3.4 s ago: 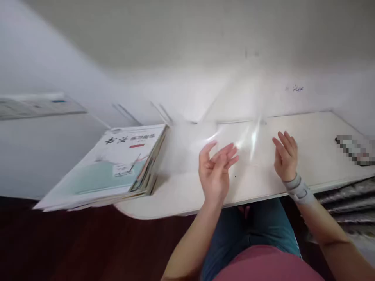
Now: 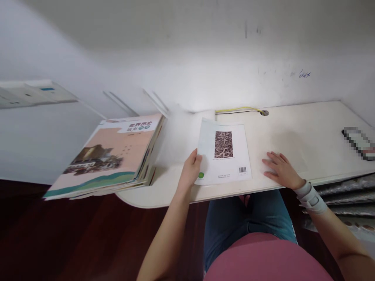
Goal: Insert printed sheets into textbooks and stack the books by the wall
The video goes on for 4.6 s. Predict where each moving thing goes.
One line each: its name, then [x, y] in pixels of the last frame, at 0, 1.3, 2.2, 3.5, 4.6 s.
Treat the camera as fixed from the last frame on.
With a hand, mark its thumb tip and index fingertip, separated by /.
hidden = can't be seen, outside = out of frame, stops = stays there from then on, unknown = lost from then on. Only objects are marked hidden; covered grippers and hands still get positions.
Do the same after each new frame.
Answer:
white and green calligraphy textbook: [223, 153] [224, 153] [230, 149] [234, 152] [237, 153]
left hand: [204, 157]/[203, 148] [205, 166]/[196, 160] [264, 176]/[264, 153] [274, 171]/[275, 162] [274, 167]/[277, 160]
right hand: [266, 172]/[263, 161] [242, 180]/[240, 168] [263, 154]/[263, 144] [285, 161]/[284, 153] [285, 161]/[284, 155]

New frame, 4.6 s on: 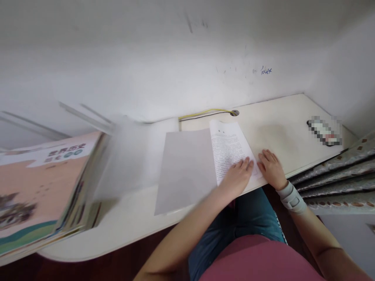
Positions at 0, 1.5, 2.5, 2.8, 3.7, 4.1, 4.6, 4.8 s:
white and green calligraphy textbook: [210, 162] [213, 160] [212, 160] [214, 160] [219, 158] [221, 158] stops
left hand: [249, 171]/[252, 162] [249, 149]/[243, 134] [247, 165]/[239, 147] [251, 165]/[244, 147] [256, 163]/[251, 146] [257, 163]/[252, 145] [255, 159]/[249, 140] [252, 159]/[245, 141]

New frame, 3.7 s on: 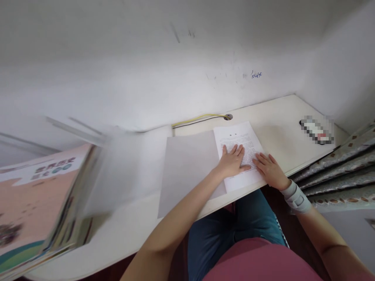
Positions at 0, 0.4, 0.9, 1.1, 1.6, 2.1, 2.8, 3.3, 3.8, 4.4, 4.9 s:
white and green calligraphy textbook: [214, 163] [217, 163] [219, 162] [219, 163] [221, 162] [224, 162] [234, 162] [236, 163] [235, 163] [234, 161] [234, 160]
left hand: [252, 166]/[246, 149] [252, 166]/[247, 148] [251, 162]/[243, 143] [247, 162]/[240, 144] [251, 162]/[245, 146] [248, 158]/[242, 141] [194, 179]/[186, 164] [190, 179]/[185, 168] [188, 177]/[189, 166] [185, 175]/[186, 169] [197, 174]/[197, 173]
right hand: [259, 168]/[253, 161] [259, 167]/[253, 160] [260, 163]/[254, 156] [256, 160]/[252, 153] [255, 163]/[251, 155] [256, 163]/[254, 154] [257, 164]/[255, 153] [257, 165]/[255, 152] [239, 175]/[235, 164] unknown

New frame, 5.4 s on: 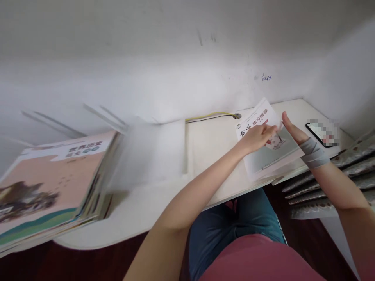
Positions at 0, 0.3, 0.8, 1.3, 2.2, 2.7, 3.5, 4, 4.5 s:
white and green calligraphy textbook: [268, 140] [262, 150] [262, 151] [261, 151] [256, 152] [252, 153] stops
left hand: [274, 130]/[271, 140] [245, 155]/[241, 147] [245, 160]/[240, 151] [245, 160]/[240, 151] [223, 175]/[218, 158] [222, 171]/[218, 159] [220, 169]/[217, 159] [213, 164]/[216, 160] [220, 168]/[219, 160]

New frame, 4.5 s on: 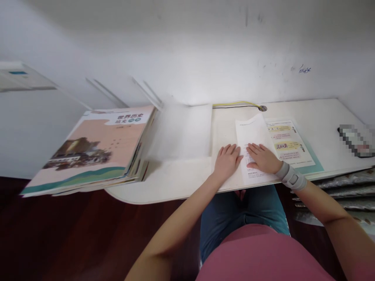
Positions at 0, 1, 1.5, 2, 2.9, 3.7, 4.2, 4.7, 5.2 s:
white and green calligraphy textbook: [274, 149] [281, 145] [290, 144] [282, 145] [275, 148] [272, 151] [274, 152] [274, 150] [272, 147]
left hand: [241, 157]/[240, 149] [249, 150]/[252, 162] [279, 135]/[280, 143] [258, 143]/[251, 155] [240, 168]/[236, 150] [243, 168]/[240, 154] [234, 137]/[232, 127] [235, 142]/[238, 138] [238, 148]/[239, 146]
right hand: [247, 165]/[247, 149] [289, 170]/[277, 156] [284, 174]/[290, 144] [265, 165]/[259, 143] [252, 170]/[249, 154] [243, 140]/[239, 130] [245, 147]/[239, 135] [240, 139]/[238, 129] [247, 171]/[242, 151]

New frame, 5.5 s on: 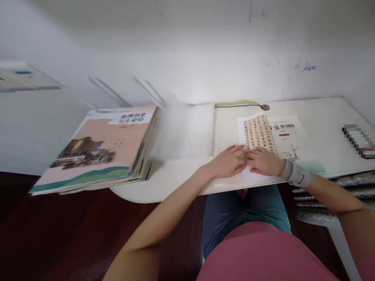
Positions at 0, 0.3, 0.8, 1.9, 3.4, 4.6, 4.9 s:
white and green calligraphy textbook: [276, 148] [276, 147] [276, 148] [270, 150] [267, 151] [270, 153] [270, 152]
left hand: [244, 167]/[245, 166] [237, 175]/[241, 178] [244, 173]/[248, 162] [256, 179]/[254, 163] [259, 168]/[253, 152] [266, 172]/[260, 154] [263, 171]/[256, 153]
right hand: [250, 170]/[244, 163] [246, 179]/[244, 169] [252, 167]/[247, 158] [262, 129]/[261, 118] [257, 138]/[255, 127] [262, 143]/[259, 131] [262, 142]/[261, 130]

